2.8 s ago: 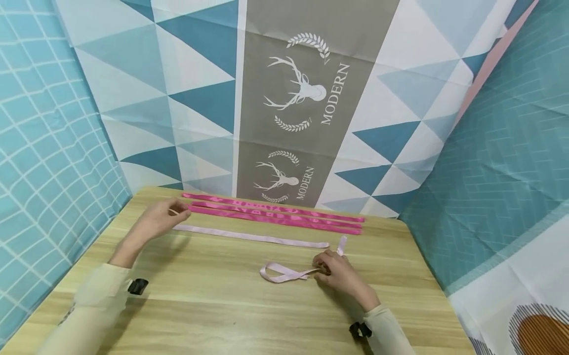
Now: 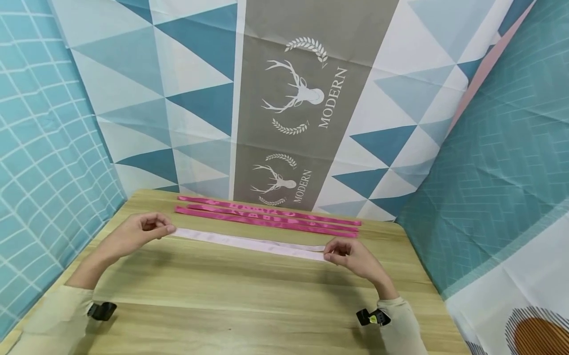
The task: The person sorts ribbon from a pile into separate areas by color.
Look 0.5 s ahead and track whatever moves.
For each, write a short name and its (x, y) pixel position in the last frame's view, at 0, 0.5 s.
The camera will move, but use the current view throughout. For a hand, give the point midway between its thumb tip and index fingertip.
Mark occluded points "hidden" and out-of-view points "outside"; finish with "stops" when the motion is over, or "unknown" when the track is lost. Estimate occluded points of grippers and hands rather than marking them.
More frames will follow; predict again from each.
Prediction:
left hand: (164, 230) (149, 237)

